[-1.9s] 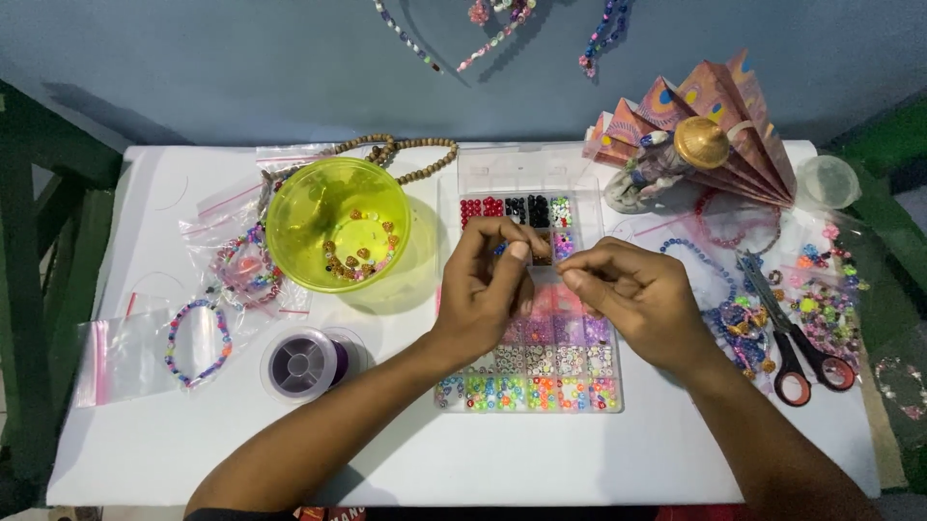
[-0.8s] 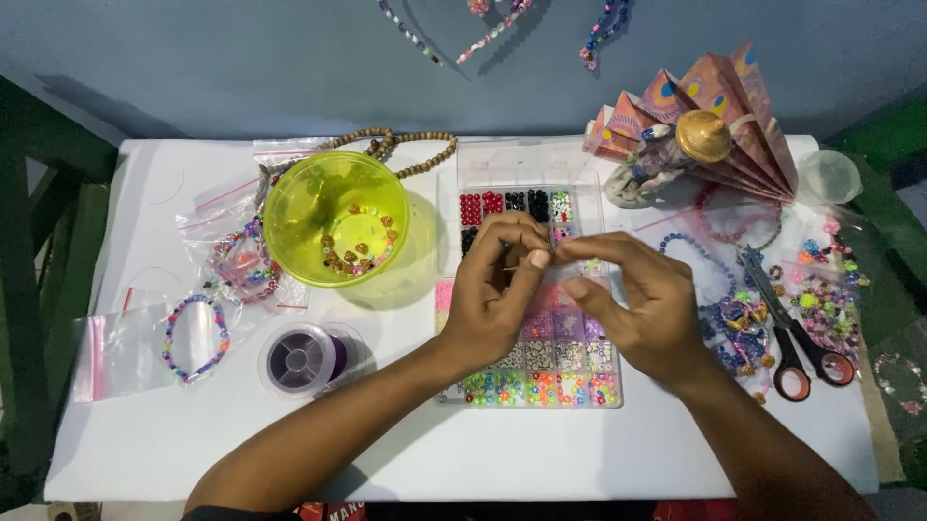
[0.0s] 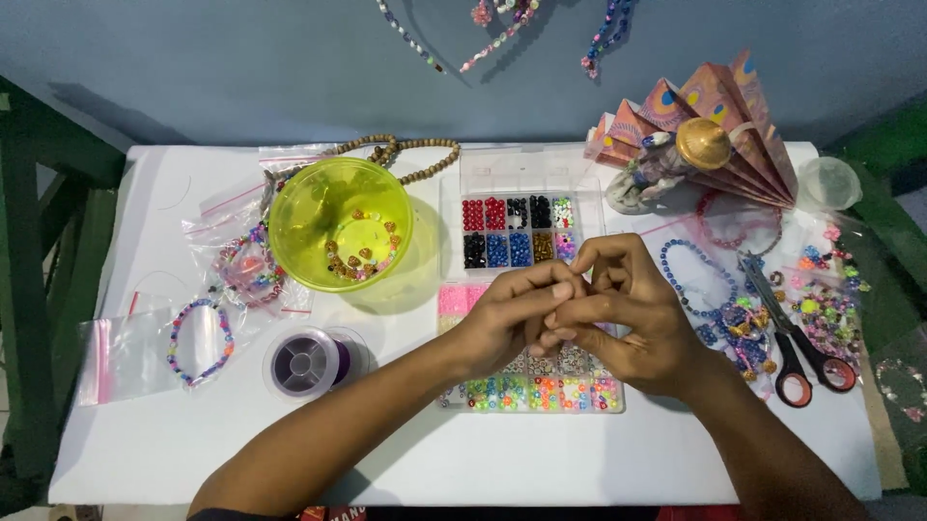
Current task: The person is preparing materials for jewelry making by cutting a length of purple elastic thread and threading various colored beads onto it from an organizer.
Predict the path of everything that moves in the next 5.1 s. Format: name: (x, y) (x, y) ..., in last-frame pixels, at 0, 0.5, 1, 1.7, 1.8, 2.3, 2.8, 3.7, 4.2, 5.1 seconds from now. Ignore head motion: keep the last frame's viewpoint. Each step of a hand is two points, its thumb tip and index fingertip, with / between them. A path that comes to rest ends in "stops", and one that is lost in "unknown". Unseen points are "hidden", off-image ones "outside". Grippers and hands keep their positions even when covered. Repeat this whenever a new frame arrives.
thin elastic thread with small beads: (566, 261) (576, 262) (576, 282) (577, 287) (576, 288) (579, 277) (579, 279) (567, 274) (575, 272) (535, 262)
left hand: (562, 291)/(586, 304) (558, 267)/(571, 265) (564, 275)/(580, 279) (565, 279)/(578, 278) (567, 279)/(577, 280) (568, 281)/(570, 273) (572, 287)/(573, 279) (563, 276)/(559, 265) (570, 280)/(569, 265) (526, 253)/(531, 256)
right hand: (562, 318)/(557, 319) (608, 267)/(587, 259) (571, 283)/(583, 276) (569, 292)/(574, 288) (568, 295)/(572, 292) (591, 272)/(595, 266) (588, 272)/(598, 263) (592, 279)/(576, 275) (590, 278)/(576, 274) (607, 253)/(604, 253)

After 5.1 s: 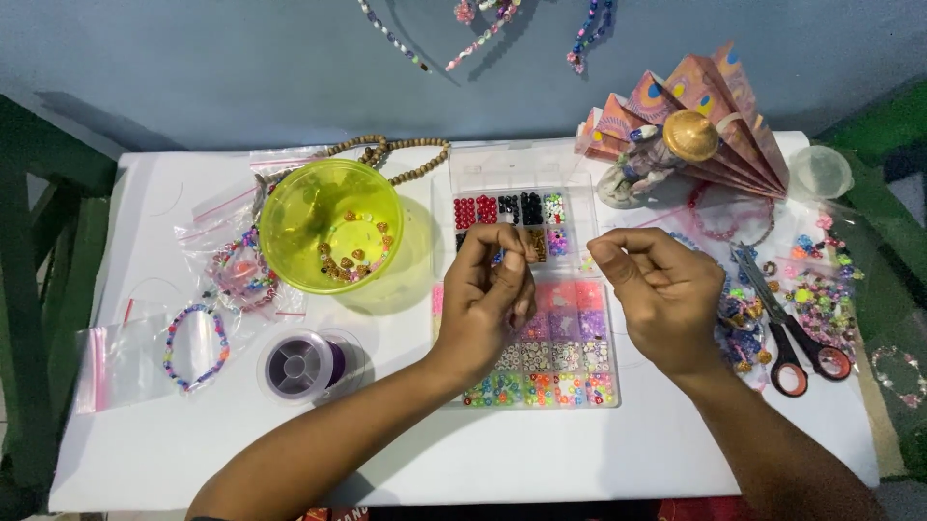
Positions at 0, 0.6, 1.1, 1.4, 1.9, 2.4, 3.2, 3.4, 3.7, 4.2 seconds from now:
thin elastic thread with small beads: (524, 258) (543, 263) (555, 267) (563, 269) (576, 273) (569, 260) (562, 266) (562, 265) (567, 273) (568, 273)
left hand: (515, 250)/(520, 252) (532, 262)/(537, 264) (549, 271)/(590, 310) (552, 279)/(569, 292) (554, 273)/(563, 276) (551, 271)/(554, 265) (549, 269)/(555, 259) (552, 269)/(550, 256) (557, 277)/(558, 266) (561, 278)/(562, 266)
right hand: (596, 247)/(593, 247) (550, 280)/(551, 255) (551, 301)/(548, 302) (555, 310)/(552, 308) (596, 265)/(584, 261) (592, 255)/(588, 245) (576, 266)/(568, 265) (580, 269)/(572, 275) stops

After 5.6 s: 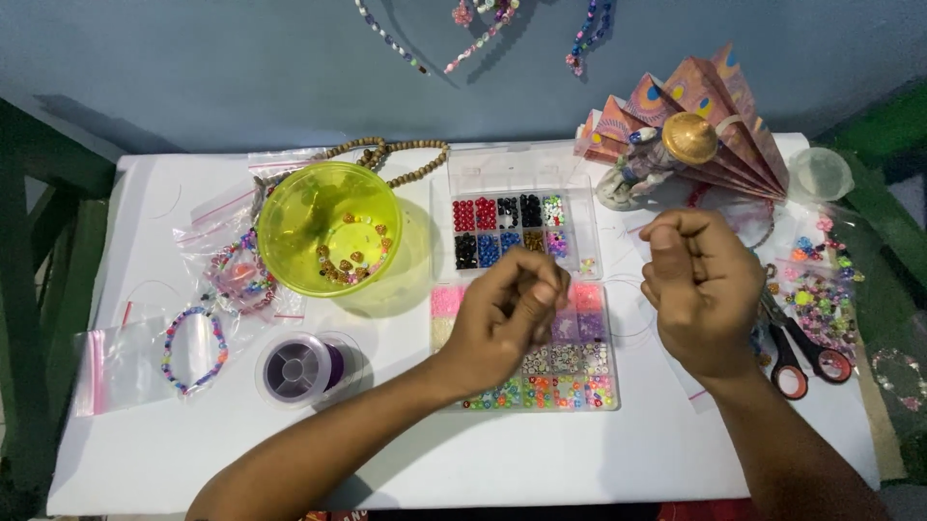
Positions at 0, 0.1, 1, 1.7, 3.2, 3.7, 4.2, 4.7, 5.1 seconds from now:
black and red scissors: (782, 324) (782, 324) (782, 324) (782, 324) (691, 353) (689, 370) (682, 369) stops
thin elastic thread with small beads: (562, 288) (570, 301) (546, 270) (581, 277) (653, 292) stops
left hand: (547, 282)/(556, 288) (561, 299)/(563, 309) (528, 257)/(538, 263) (577, 279)/(587, 263) (640, 294)/(645, 292) (641, 299)/(649, 293) (643, 297)/(644, 293) stops
right hand: (661, 229)/(641, 242) (667, 232)/(654, 244) (558, 282)/(553, 274) (580, 278)/(623, 270) (689, 416)/(705, 343) (686, 429)/(692, 357) (676, 427)/(681, 357) (675, 427)/(680, 359) (678, 436)/(682, 370)

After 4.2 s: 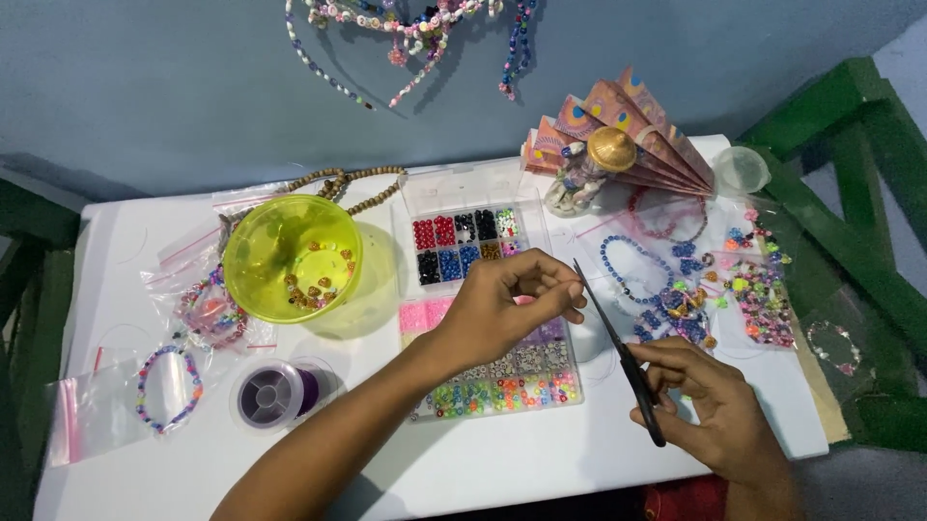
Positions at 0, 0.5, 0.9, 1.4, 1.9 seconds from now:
black and red scissors: (627, 357) (627, 359) (629, 363) (626, 363) (741, 306)
right hand: (632, 413)/(630, 348) (633, 413)/(631, 350) (638, 422)/(634, 360) (635, 421)/(635, 359) (741, 355)/(750, 328)

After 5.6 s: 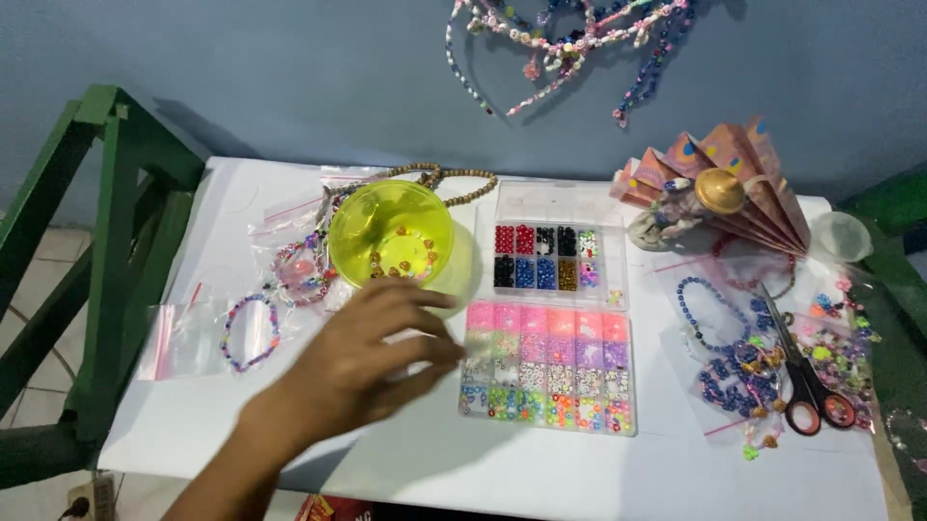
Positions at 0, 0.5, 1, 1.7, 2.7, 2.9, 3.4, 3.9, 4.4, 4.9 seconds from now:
thin elastic thread with small beads: hidden hidden hidden (625, 344) hidden hidden hidden (597, 298) stops
left hand: (455, 369)/(455, 363) (434, 520)/(453, 511) outside (628, 358)/(633, 341) (572, 335)/(570, 321) (573, 340)/(563, 328) (581, 329)/(580, 325) (591, 296)/(591, 287) (582, 290)/(595, 292) (594, 305)/(603, 296)

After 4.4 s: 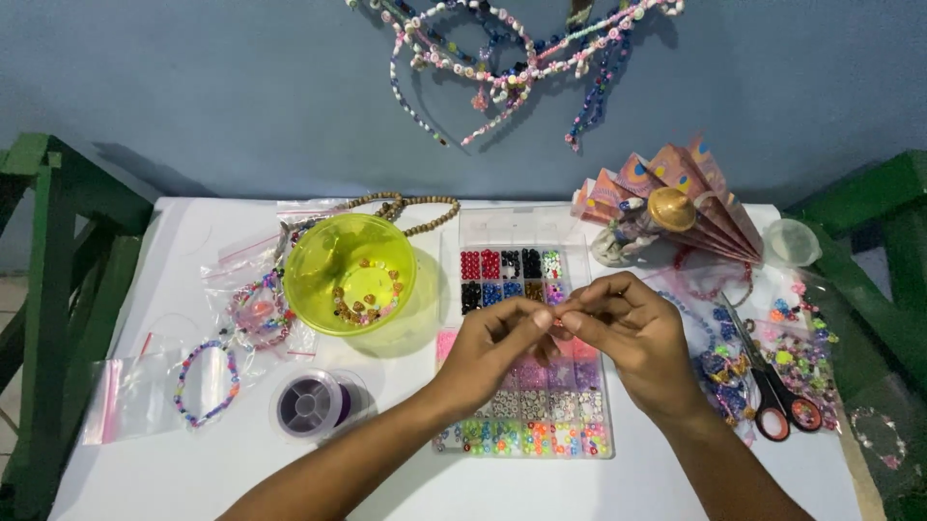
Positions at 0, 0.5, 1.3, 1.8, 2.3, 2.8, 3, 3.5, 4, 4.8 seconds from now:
thin elastic thread with small beads: (558, 321) (564, 324) (566, 328) (576, 340) (570, 331) (570, 335) (559, 330) (560, 332) (562, 333) (567, 332)
left hand: (548, 317)/(562, 316) (561, 332)/(570, 321) (562, 339)/(566, 325) (571, 358)/(576, 331) (563, 341)/(560, 324) (566, 349)/(561, 332) (559, 339)/(549, 316) (553, 331)/(553, 319) (563, 344)/(560, 318) (561, 342)/(559, 325)
right hand: (567, 320)/(584, 299) (580, 320)/(593, 297) (586, 331)/(600, 314) (584, 330)/(588, 317) (589, 330)/(589, 320) (593, 336)/(591, 315) (586, 339)/(588, 319) (574, 343)/(572, 336) (592, 341)/(589, 336) (573, 340)/(578, 330)

